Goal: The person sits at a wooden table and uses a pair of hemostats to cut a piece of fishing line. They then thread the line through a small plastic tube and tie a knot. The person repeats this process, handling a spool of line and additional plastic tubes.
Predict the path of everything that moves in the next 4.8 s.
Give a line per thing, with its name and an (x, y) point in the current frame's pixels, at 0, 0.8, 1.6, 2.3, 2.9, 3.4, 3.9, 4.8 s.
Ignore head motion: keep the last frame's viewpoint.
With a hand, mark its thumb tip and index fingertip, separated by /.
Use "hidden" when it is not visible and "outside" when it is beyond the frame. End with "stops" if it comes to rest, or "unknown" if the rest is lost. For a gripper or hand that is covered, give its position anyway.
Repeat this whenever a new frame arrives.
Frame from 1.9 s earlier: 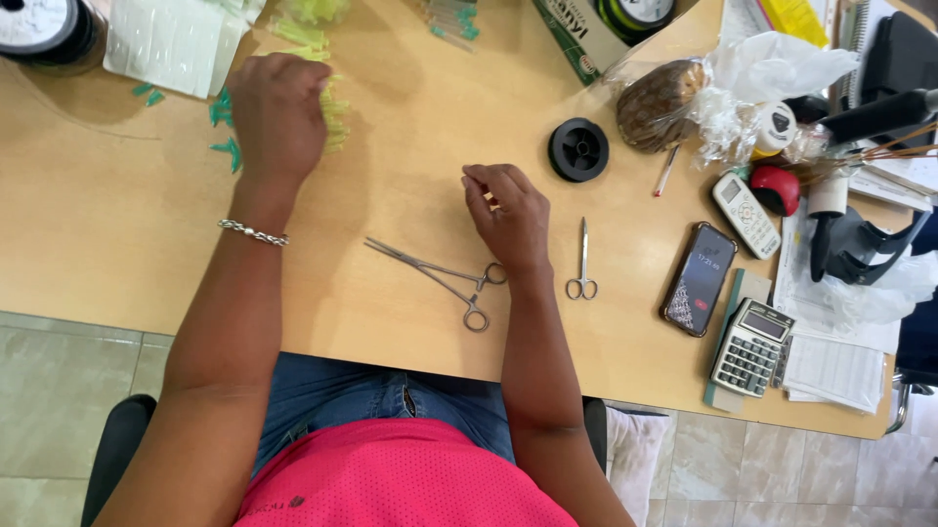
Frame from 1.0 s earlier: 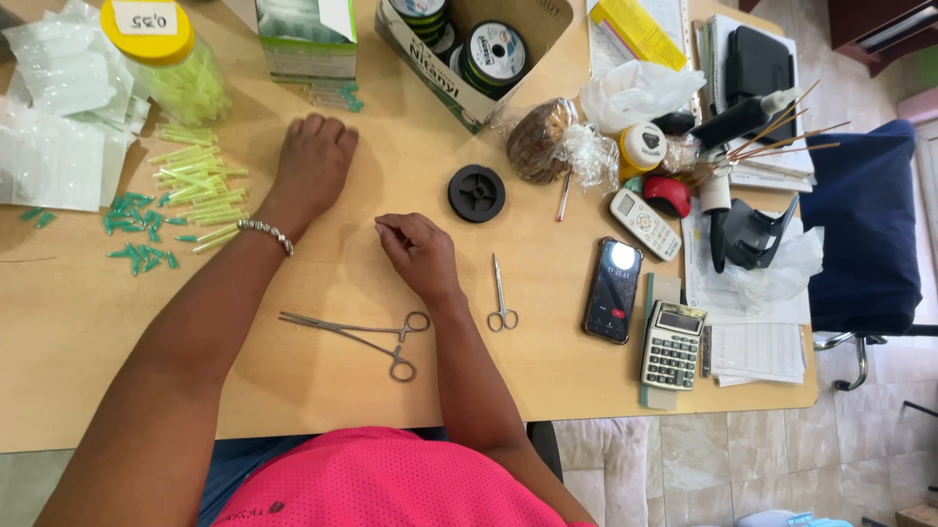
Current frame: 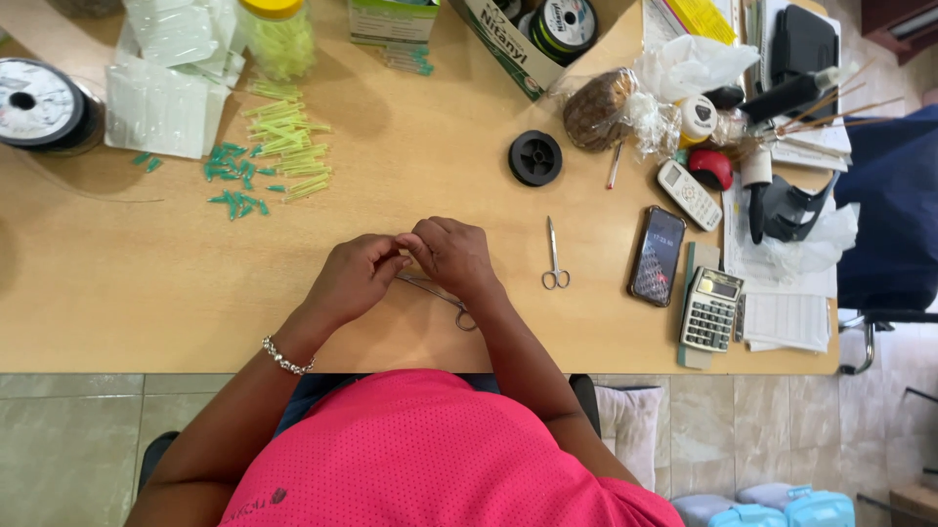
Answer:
black spool of green fishing line: (535, 158) (535, 158) (481, 187) (476, 203) (456, 231) (461, 239) (459, 243) (526, 207)
needle with green hub: (429, 227) (423, 245) (431, 229) stops
clear plastic needle cap: (399, 213) (380, 224) hidden hidden hidden hidden hidden (370, 234)
left hand: (409, 255)/(403, 260) (379, 229)/(373, 214) (436, 229)/(430, 196) (440, 222)/(446, 207) (401, 197)/(415, 198) (434, 246)/(425, 223) (424, 246)/(416, 247) unknown
right hand: (402, 237)/(422, 245) (435, 236)/(451, 232) (473, 199)/(504, 144) (456, 218)/(508, 171) (454, 251)/(473, 224) (472, 244)/(476, 230) (473, 242)/(469, 235) (510, 226)/(516, 217)

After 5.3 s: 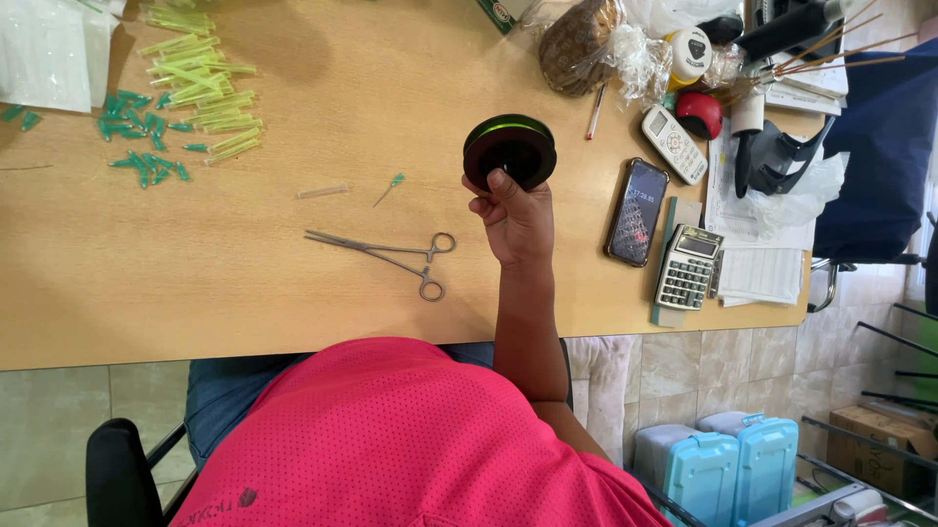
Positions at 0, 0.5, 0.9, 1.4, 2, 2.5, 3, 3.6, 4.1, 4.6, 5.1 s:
black spool of green fishing line: (509, 154) (462, 176) (486, 175) (499, 129) stops
small steel scissors: (533, 219) (533, 219) (533, 219) (533, 219) (536, 213) (531, 218) (482, 203) (513, 202) (516, 189) hidden hidden
piece of yellow-green fishing line: hidden hidden hidden hidden (463, 166) (461, 171) (456, 174) (450, 166) (445, 192) (444, 182) (466, 199)
right hand: (490, 169)/(496, 163) (439, 196)/(458, 186) (461, 189)/(483, 183) (482, 132)/(523, 136) (530, 243)/(538, 229) (515, 239)/(525, 228) (462, 221)/(464, 229) (488, 213)/(506, 201) (457, 197)/(467, 189) (455, 181)/(459, 174) (492, 184)/(490, 184)

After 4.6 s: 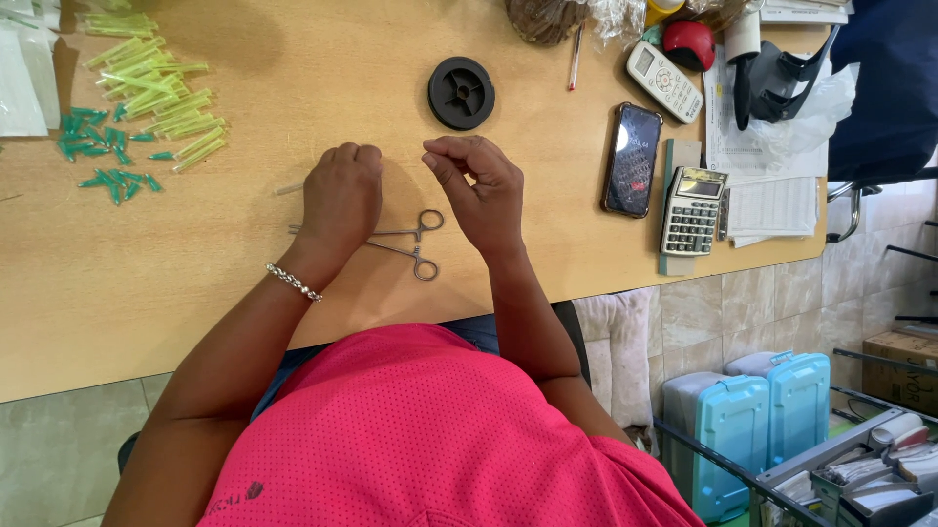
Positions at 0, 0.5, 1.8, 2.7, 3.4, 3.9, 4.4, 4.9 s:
piece of yellow-green fishing line: (415, 155) (444, 171) (387, 206) (384, 205) (358, 181) (380, 197) (382, 194) (354, 182)
left hand: (371, 172)/(369, 161) (365, 157)/(368, 151) (320, 149)/(308, 154) (320, 149)/(311, 154) (301, 141)/(295, 145) (314, 145)/(302, 145) (328, 148)/(302, 145) (339, 158)/(310, 153)
right hand: (427, 152)/(429, 144) (469, 150)/(467, 150) (400, 204)/(398, 206) (398, 205)/(398, 207) (380, 219)/(396, 175) (385, 199)/(393, 196) (391, 193)/(398, 196) (370, 206)/(394, 183)

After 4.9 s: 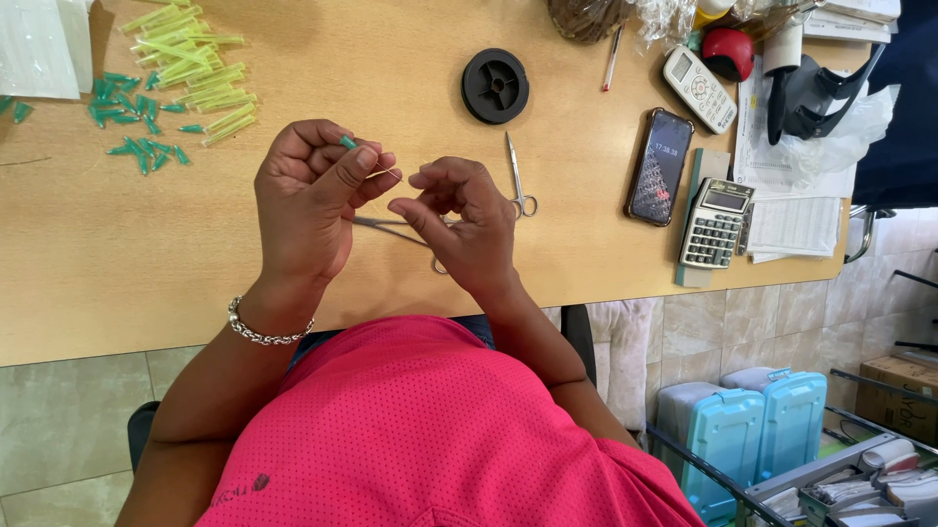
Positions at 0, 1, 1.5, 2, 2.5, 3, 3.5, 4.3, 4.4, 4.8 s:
needle with green hub: (353, 146) (400, 186) (385, 170) (401, 181) (367, 164) (388, 182) stops
piece of yellow-green fishing line: (384, 173) hidden hidden hidden hidden (385, 160) (389, 149) (396, 133) (400, 106) (409, 97)
left hand: (371, 147)/(342, 140) (411, 194)/(399, 172) (395, 182)/(387, 162) (406, 193)/(402, 175) (375, 173)/(367, 153) (392, 179)/(385, 164) (395, 183)/(389, 167) stops
right hand: (399, 198)/(424, 177) (526, 125)/(527, 131) (459, 155)/(460, 140) (491, 137)/(490, 138) (745, 85)/(757, 52) (389, 160)/(387, 148) (433, 108)/(422, 112) (398, 145)/(399, 146) stops

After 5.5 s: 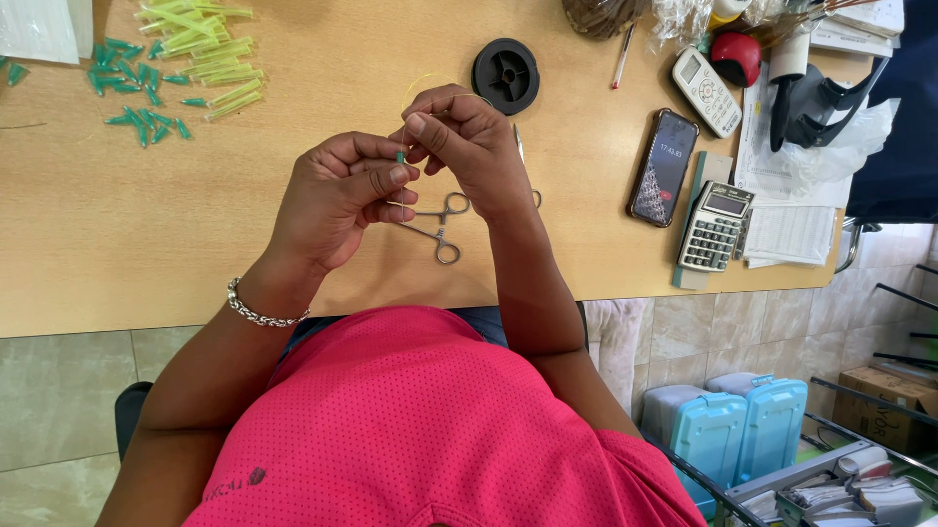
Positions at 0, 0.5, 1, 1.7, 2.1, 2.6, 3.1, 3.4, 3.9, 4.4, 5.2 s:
long steel hemostats: (413, 225) (413, 225) (413, 225) (412, 223) (396, 213) (353, 186) (361, 185) (366, 189) (376, 187) stops
needle with green hub: (402, 170) (402, 170) (372, 157) (313, 117) (317, 109) (342, 115) (348, 117) (356, 120) (366, 122) stops
piece of yellow-green fishing line: (425, 76) (427, 76) hidden hidden hidden (270, 64) (279, 62) (285, 63) (291, 65) (293, 66) hidden
left hand: (405, 174)/(398, 154) (405, 175)/(399, 154) (371, 147)/(362, 129) (292, 115)/(280, 114) (295, 112)/(284, 115) (321, 117)/(312, 123) (328, 124)/(326, 116) (334, 125)/(336, 120) (345, 126)/(347, 125) (346, 127)/(348, 128) (351, 126)/(353, 132)
right hand: (412, 119)/(412, 122) (415, 117)/(415, 121) (415, 191)/(410, 176) (467, 252)/(459, 226) (393, 314)/(405, 257) (357, 280)/(362, 246) (363, 273)/(370, 247) (368, 276)/(376, 251) (373, 282)/(384, 257) (373, 278)/(386, 257) (377, 279)/(388, 263)

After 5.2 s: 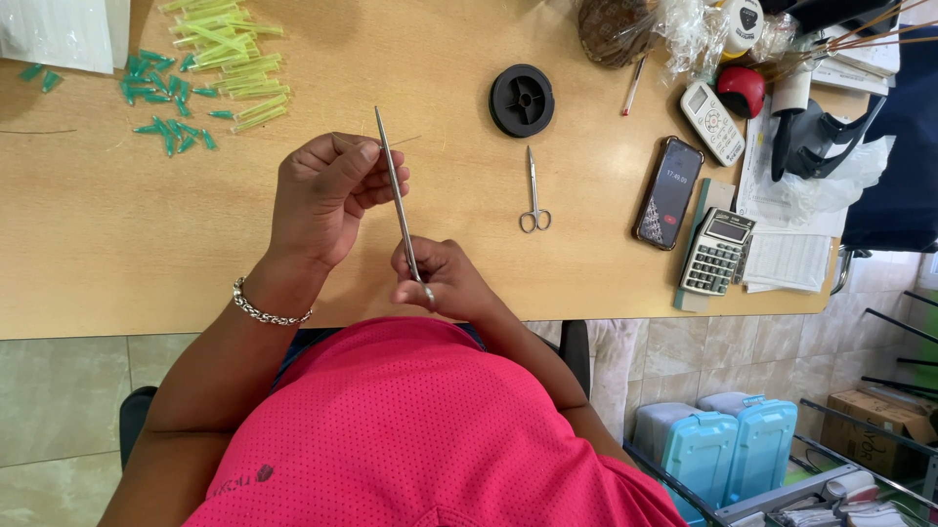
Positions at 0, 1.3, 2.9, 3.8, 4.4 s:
long steel hemostats: (402, 209) (393, 250) (385, 248) stops
needle with green hub: (396, 142) (358, 115) hidden hidden hidden
left hand: (377, 147)/(378, 152) (333, 121)/(350, 123) outside (385, 201)/(379, 199) (396, 211)/(398, 199)
right hand: (391, 294)/(402, 279) (431, 278)/(424, 245) (691, 144)/(693, 149) (405, 201)/(410, 210) (413, 203)/(426, 178)

